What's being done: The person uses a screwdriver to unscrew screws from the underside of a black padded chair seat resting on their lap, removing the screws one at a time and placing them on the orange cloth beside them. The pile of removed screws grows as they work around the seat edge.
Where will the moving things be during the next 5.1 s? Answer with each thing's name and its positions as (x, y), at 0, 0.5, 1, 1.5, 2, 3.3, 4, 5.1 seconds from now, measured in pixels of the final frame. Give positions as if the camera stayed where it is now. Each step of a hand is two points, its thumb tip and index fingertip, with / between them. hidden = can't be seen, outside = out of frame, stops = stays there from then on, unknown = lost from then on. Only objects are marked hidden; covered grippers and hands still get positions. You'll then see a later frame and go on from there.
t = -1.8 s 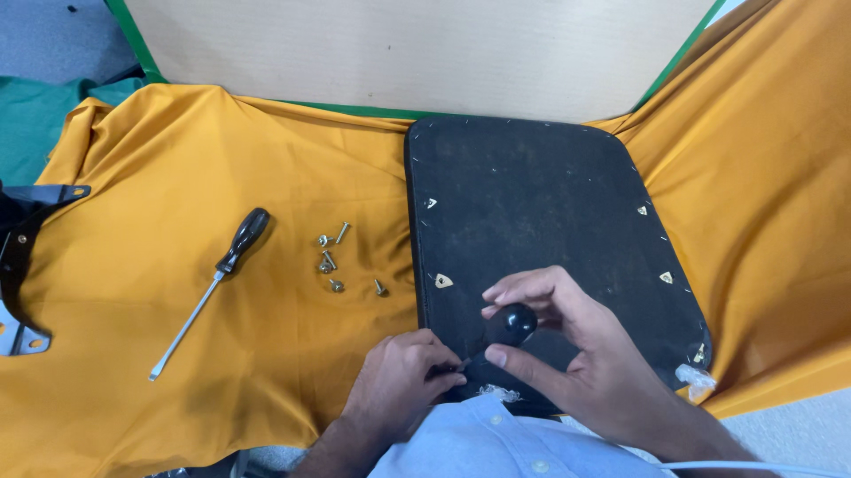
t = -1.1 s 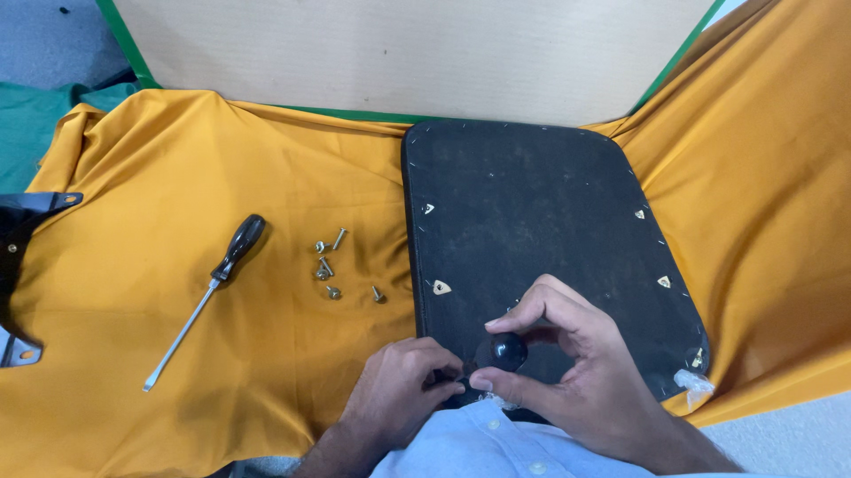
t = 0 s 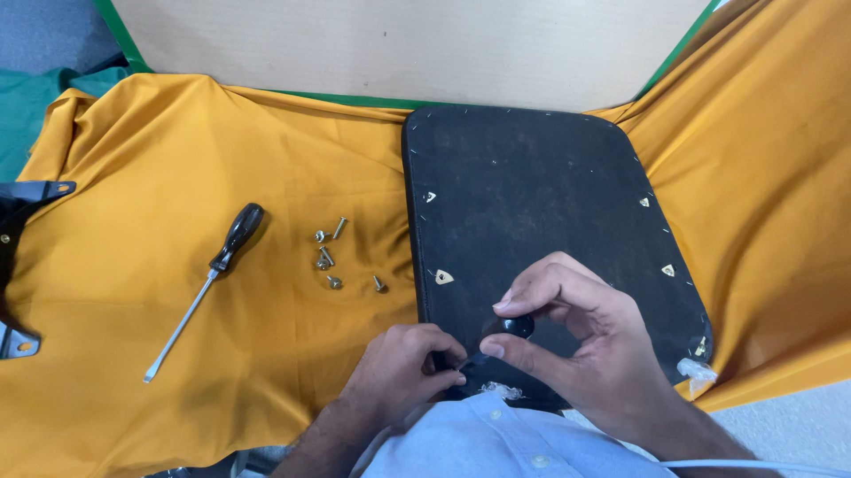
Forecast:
right hand: (495, 349)/(505, 315) (524, 347)/(524, 319) (500, 332)/(474, 337) (515, 265)/(534, 269) (486, 373)/(515, 336) (498, 357)/(521, 319) (511, 350)/(502, 326) (511, 350)/(509, 289)

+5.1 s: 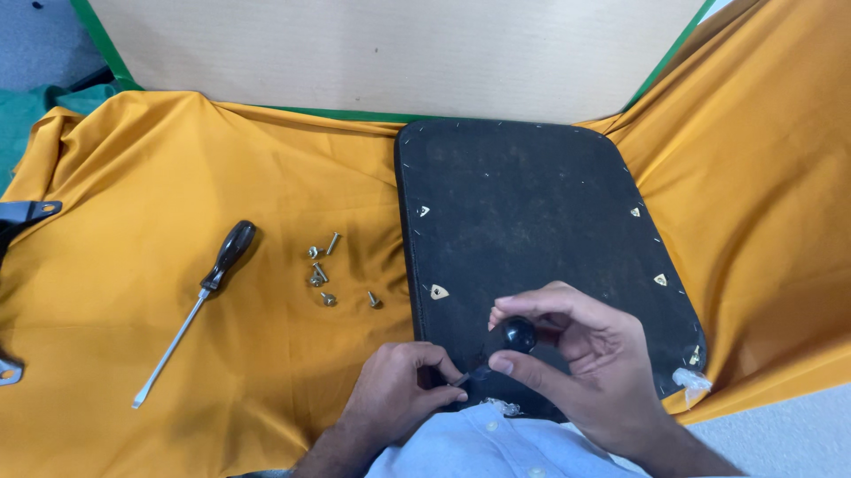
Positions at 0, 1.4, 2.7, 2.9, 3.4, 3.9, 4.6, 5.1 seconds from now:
black-handled screwdriver: (501, 348) (495, 347) (504, 352) (513, 371) (506, 344) (504, 363) (486, 353) (498, 353)
right hand: (505, 369)/(501, 308) (524, 361)/(507, 329) (518, 330)/(500, 310) (494, 335)/(488, 367) (482, 351)/(503, 328) (499, 316)/(497, 350) (489, 379)/(502, 335) (524, 374)/(536, 347)

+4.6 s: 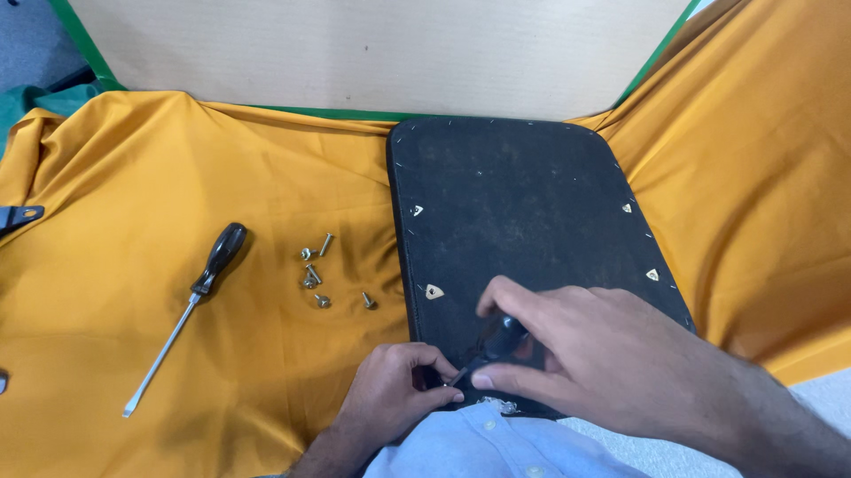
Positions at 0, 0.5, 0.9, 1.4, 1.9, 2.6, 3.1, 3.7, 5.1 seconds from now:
black-handled screwdriver: (487, 351) (498, 351) (501, 350) (501, 354) (504, 360) (505, 358) (500, 348) (501, 356) (501, 364)
right hand: (490, 377)/(502, 333) (525, 371)/(536, 344) (485, 363)/(482, 322) (518, 370)/(521, 331) (537, 362)/(557, 364) (503, 391)/(490, 349) (536, 351)/(557, 345) (509, 378)/(485, 342) (516, 381)/(499, 358)

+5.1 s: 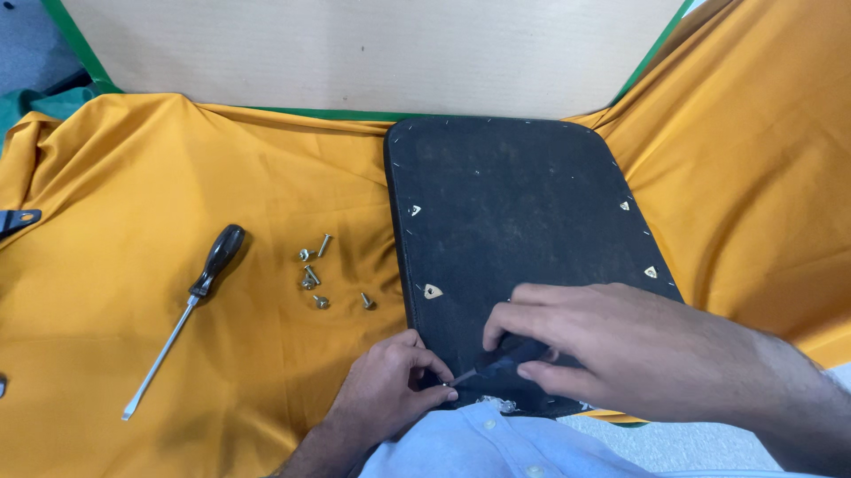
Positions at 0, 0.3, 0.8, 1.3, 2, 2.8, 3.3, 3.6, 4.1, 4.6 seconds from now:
right hand: (511, 381)/(495, 358) (523, 365)/(529, 349) (515, 375)/(499, 348) (523, 358)/(539, 356) (527, 360)/(538, 352) (517, 376)/(510, 360) (502, 374)/(491, 343) (505, 374)/(489, 354) (516, 361)/(528, 355) (506, 380)/(481, 367)

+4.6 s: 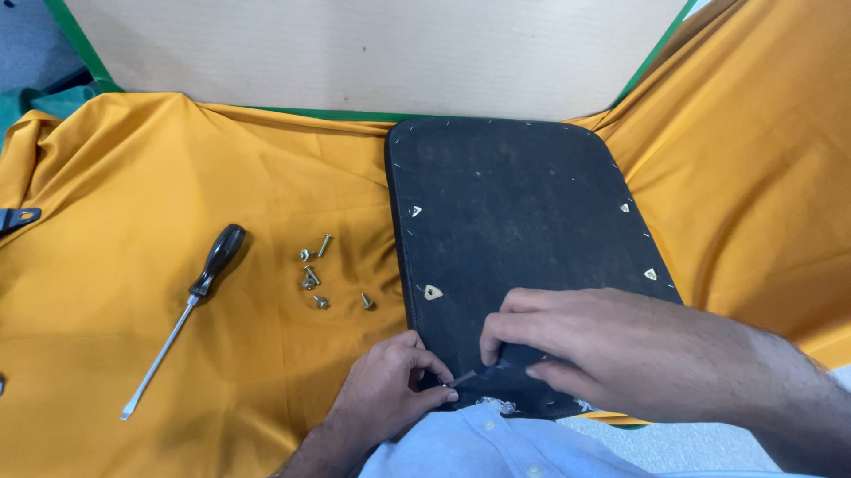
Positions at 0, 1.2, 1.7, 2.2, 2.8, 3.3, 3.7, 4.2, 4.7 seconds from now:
black-handled screwdriver: (500, 362) (497, 362) (501, 364) (501, 357) (498, 353) (505, 373) (506, 380) (505, 362) (504, 354)
right hand: (508, 384)/(482, 371) (523, 367)/(529, 361) (497, 387)/(477, 378) (521, 370)/(521, 345) (500, 373)/(475, 339) (534, 391)/(546, 379) (523, 397)/(535, 384) (507, 384)/(502, 358) (488, 379)/(489, 332)

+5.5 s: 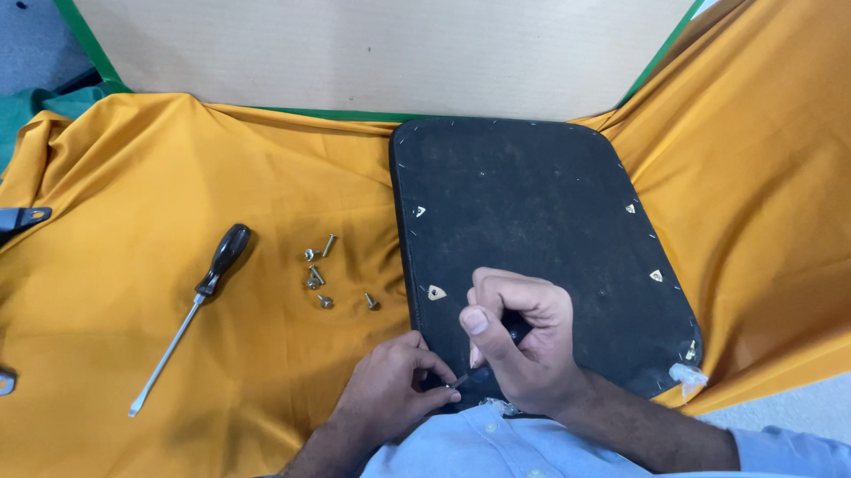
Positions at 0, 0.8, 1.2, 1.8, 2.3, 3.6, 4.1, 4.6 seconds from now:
black-handled screwdriver: (495, 355) (501, 336) (488, 351) (497, 344) (500, 354) (507, 366) stops
right hand: (466, 311)/(495, 351) (475, 320)/(501, 316) (479, 321)/(477, 347) (515, 340)/(547, 333) (522, 379)/(494, 360) (536, 374)/(553, 366) (525, 401)/(496, 378) (546, 360)/(570, 355)

